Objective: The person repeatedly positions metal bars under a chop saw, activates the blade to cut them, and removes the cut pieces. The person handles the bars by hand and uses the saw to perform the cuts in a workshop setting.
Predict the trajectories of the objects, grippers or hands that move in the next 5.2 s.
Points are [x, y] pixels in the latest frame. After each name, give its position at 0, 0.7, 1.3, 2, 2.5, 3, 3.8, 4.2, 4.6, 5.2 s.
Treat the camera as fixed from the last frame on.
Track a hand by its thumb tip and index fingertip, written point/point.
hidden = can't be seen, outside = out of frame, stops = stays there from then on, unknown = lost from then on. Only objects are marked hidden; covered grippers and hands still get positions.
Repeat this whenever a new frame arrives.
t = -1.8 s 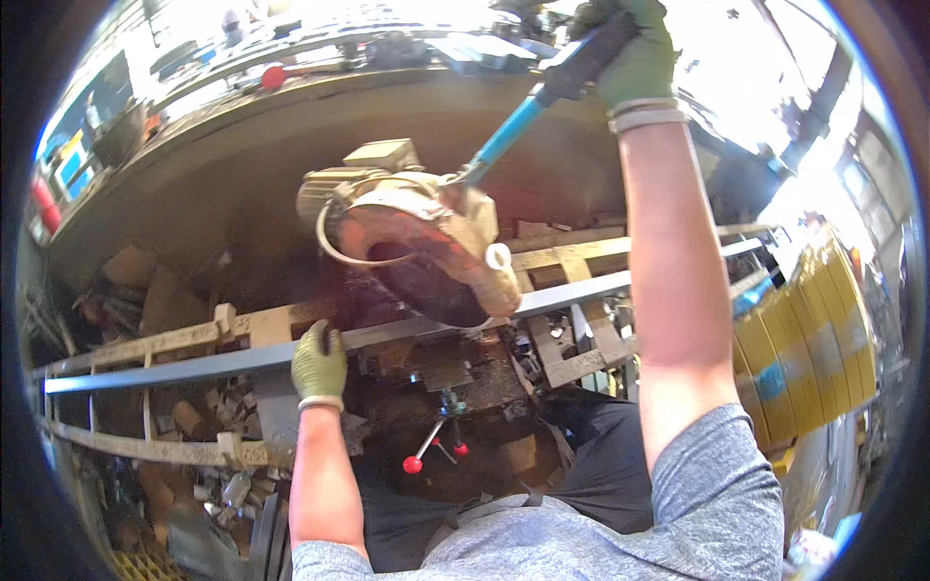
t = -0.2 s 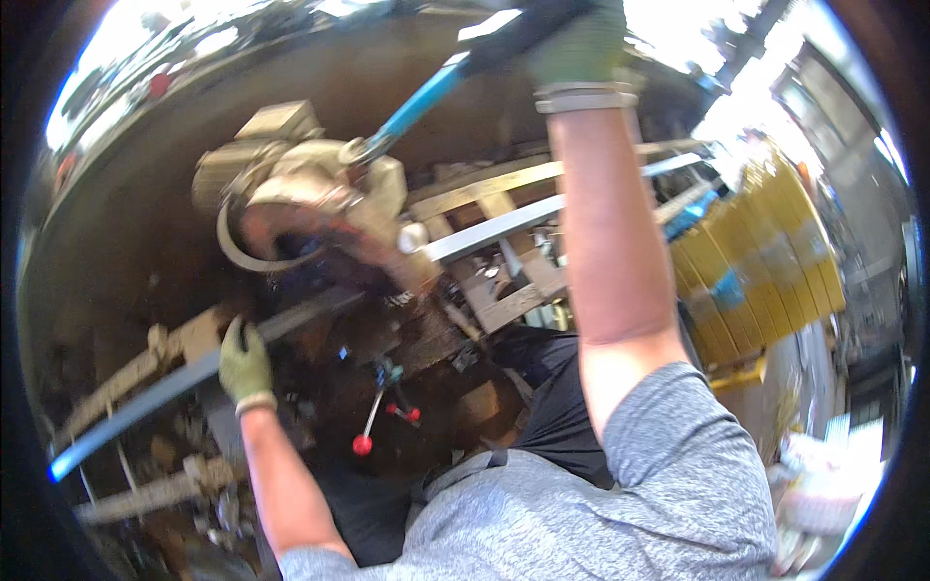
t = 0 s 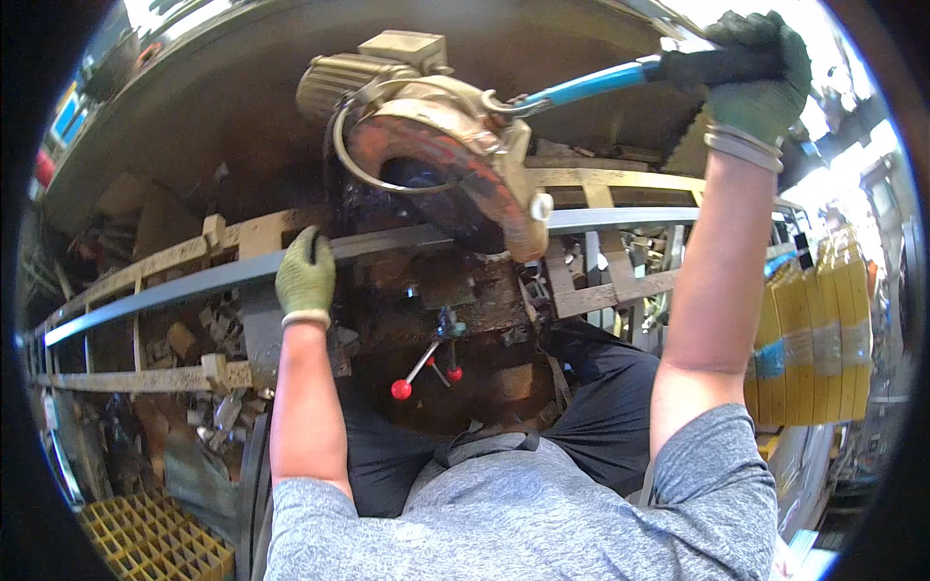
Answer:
chop saw head with blue handle: [436, 153] [442, 161] [436, 160] [428, 147] [406, 119] [406, 113] [393, 109] stops
vise handle with red knobs: [433, 356] [433, 356] [433, 356] [433, 356] [433, 356] [433, 356] [463, 340] [459, 343] [424, 380] [424, 380]
grey square metal tube: [240, 272] [242, 272] [232, 274] [211, 280] [203, 281] [215, 279] [206, 285] [206, 285] [206, 285] [230, 294]
left hand: [320, 239]/[311, 229] [317, 239]/[310, 230] [316, 237]/[311, 229] [325, 237]/[317, 229] [331, 241]/[323, 228] [351, 250]/[334, 237] [468, 350]/[458, 354] [524, 335]/[532, 351] [376, 322]/[379, 316] [287, 273]/[298, 280]
right hand: [779, 37]/[757, 18] [806, 82]/[785, 58] [812, 86]/[784, 62] [802, 88]/[777, 58] unknown

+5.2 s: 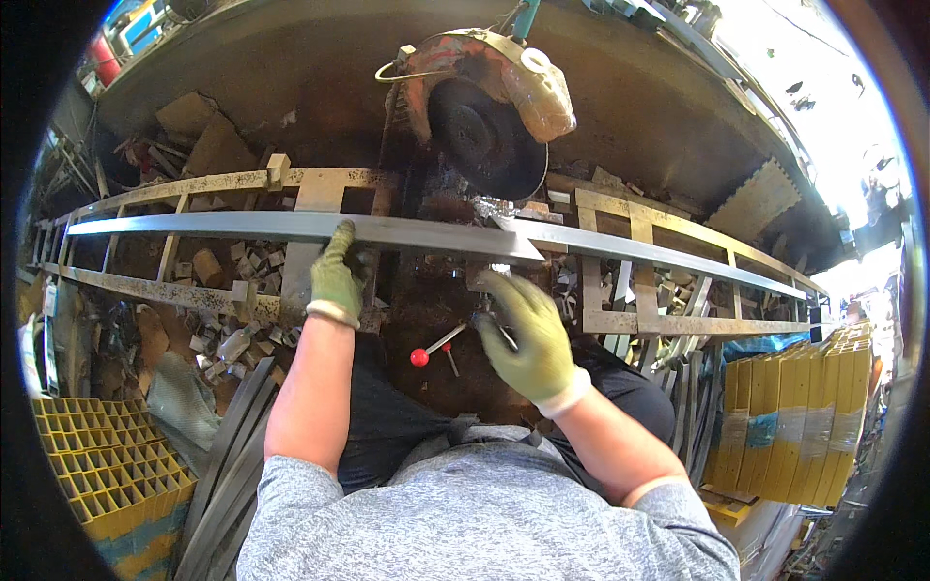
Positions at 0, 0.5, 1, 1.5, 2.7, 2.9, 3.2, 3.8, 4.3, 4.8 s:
grey square metal tube: [291, 225] [319, 276] [284, 316] [286, 426] [228, 526] [222, 529] [213, 519] [209, 531] [238, 493] [237, 473]
left hand: [346, 223]/[354, 233] [232, 251]/[253, 250] [126, 345]/[149, 296] [166, 517]/[143, 436] [215, 512]/[218, 504] [209, 527]/[209, 515] [207, 511]/[209, 500] [199, 530]/[200, 516] [226, 486]/[231, 482] [225, 411]/[214, 398]
right hand: [483, 318]/[486, 275] [451, 313]/[444, 272] [434, 311]/[427, 263] [442, 324]/[439, 273] [285, 417]/[250, 409] [265, 453]/[234, 445] [261, 442]/[233, 433] [247, 472]/[218, 468] [274, 416]/[252, 400] [501, 308]/[499, 280]

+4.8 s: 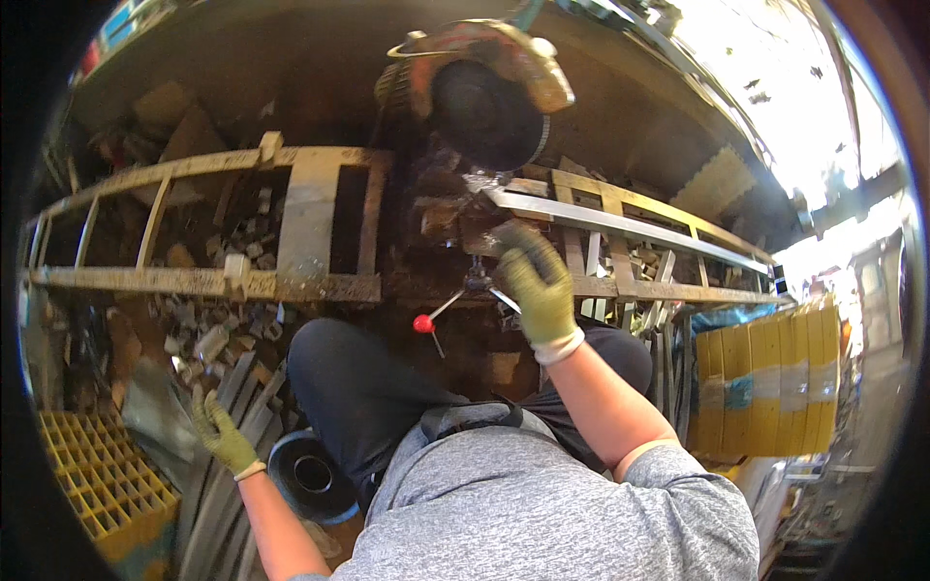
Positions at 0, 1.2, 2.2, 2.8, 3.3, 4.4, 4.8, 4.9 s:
grey square metal tube: [647, 231] [709, 251] [721, 328] [688, 413] [639, 413] [576, 423] [592, 407] [587, 402]
left hand: [215, 404]/[202, 391] [561, 257]/[580, 219] [677, 401]/[649, 381] [566, 325]/[562, 296] [473, 294]/[472, 273] [504, 301]/[508, 281] [505, 309]/[511, 286] [499, 312]/[505, 286]
right hand: [512, 257]/[508, 233] [655, 244]/[644, 245] [695, 293]/[688, 294] [649, 458]/[658, 453] [599, 458]/[617, 456] [532, 554]/[542, 550] [548, 526]/[554, 524] [544, 520]/[550, 518]

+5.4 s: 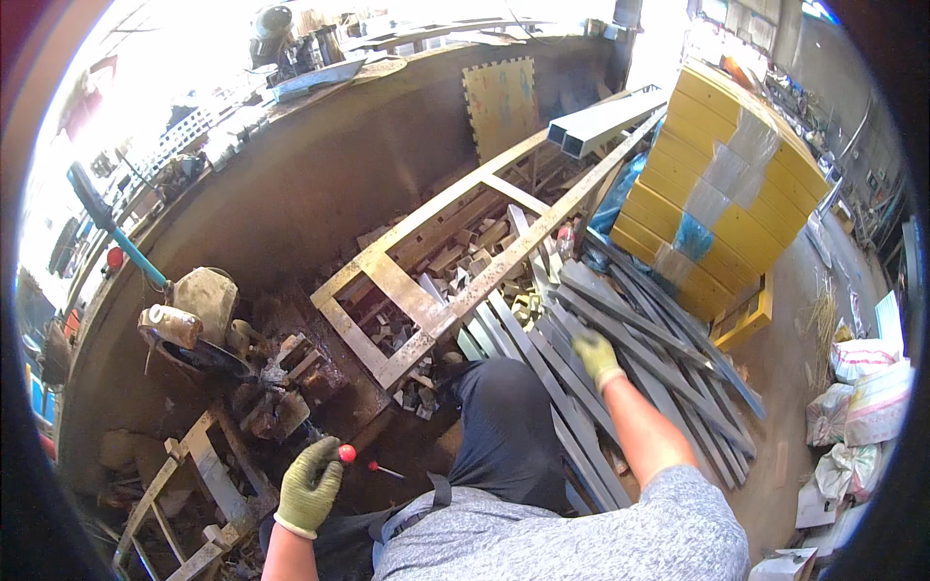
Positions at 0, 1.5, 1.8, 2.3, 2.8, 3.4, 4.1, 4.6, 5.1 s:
long grey square metal tube: [599, 112] [582, 126] [554, 174] [488, 191] [462, 249] [442, 209] [351, 284] [329, 310] [332, 309]
left hand: [338, 466]/[332, 444] [353, 431]/[356, 402] [364, 405]/[365, 377] [381, 314]/[374, 286] [380, 376]/[369, 348] [342, 339]/[341, 316] [331, 334]/[324, 312] [318, 360]/[305, 338] [322, 360]/[312, 336]
right hand: [574, 339]/[577, 336] [555, 141]/[554, 143] [502, 208]/[505, 217] [439, 263]/[431, 270] [471, 248]/[465, 251] [445, 238]/[444, 240] [391, 293]/[377, 270] [371, 318]/[356, 298] [371, 317]/[356, 297]

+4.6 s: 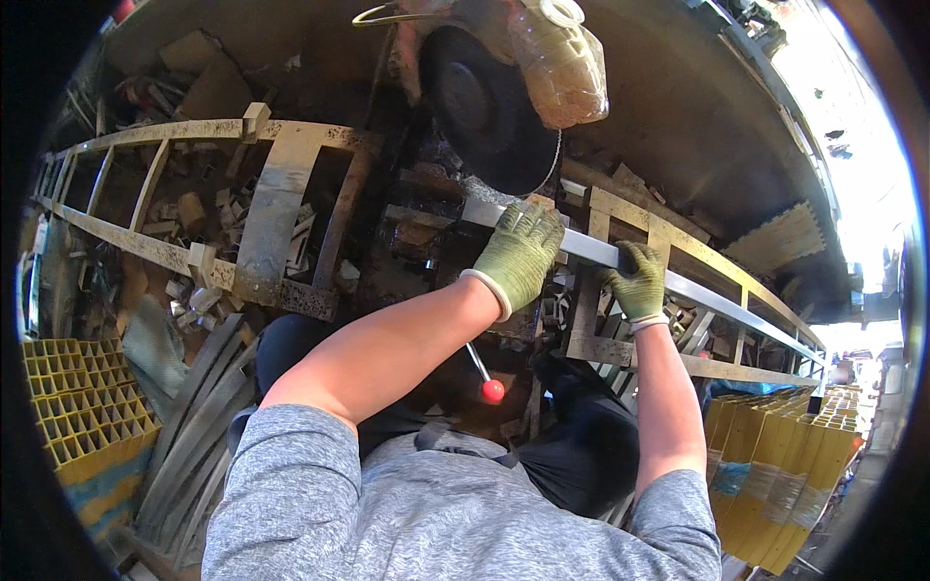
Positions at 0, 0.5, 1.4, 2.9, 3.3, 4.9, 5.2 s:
chop saw head with blue handle: [509, 80] [509, 80] [509, 80] [509, 80] [509, 80] [518, 115] [519, 113]
vise handle with red knobs: [482, 372] [482, 372] [465, 332] [434, 342] [415, 355] [440, 339] [441, 333]
long grey square metal tube: [639, 266] [643, 268] [663, 286] [683, 292] stops
left hand: [546, 255]/[560, 220] [546, 256]/[564, 225] [457, 375]/[460, 366] [476, 386]/[470, 374] [411, 259]/[430, 244] [474, 403]/[492, 383] [473, 400]/[493, 378]
right hand: [607, 272]/[621, 245] [608, 272]/[622, 244] [583, 275]/[578, 244] [390, 373]/[387, 359] [587, 275]/[574, 257] unknown

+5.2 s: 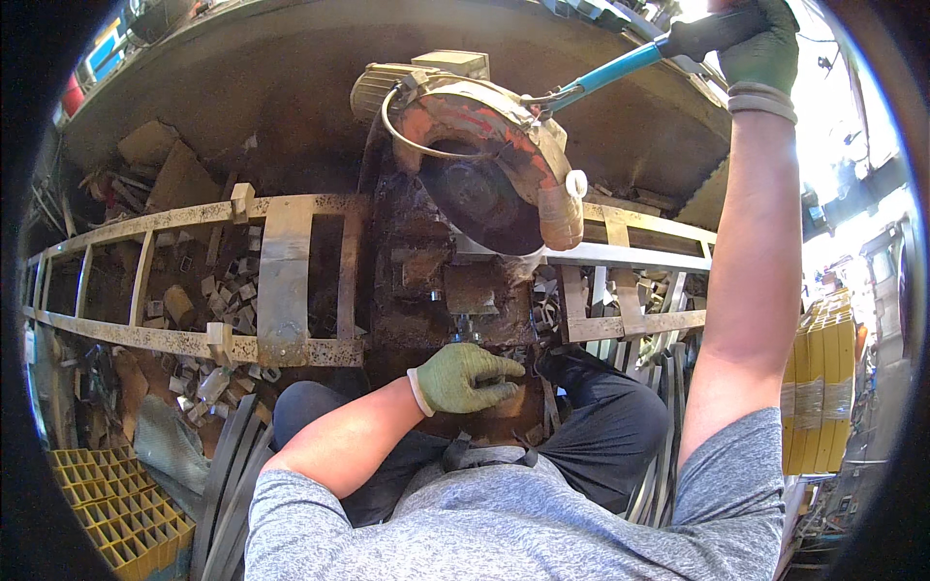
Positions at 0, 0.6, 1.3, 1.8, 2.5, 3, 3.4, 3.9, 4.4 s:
right hand: outside outside [735, 10]/[738, 7] [793, 56]/[774, 37] [811, 125]/[800, 112] [815, 161]/[805, 147] [811, 160]/[797, 145] [814, 165]/[801, 147] [808, 170]/[800, 161]

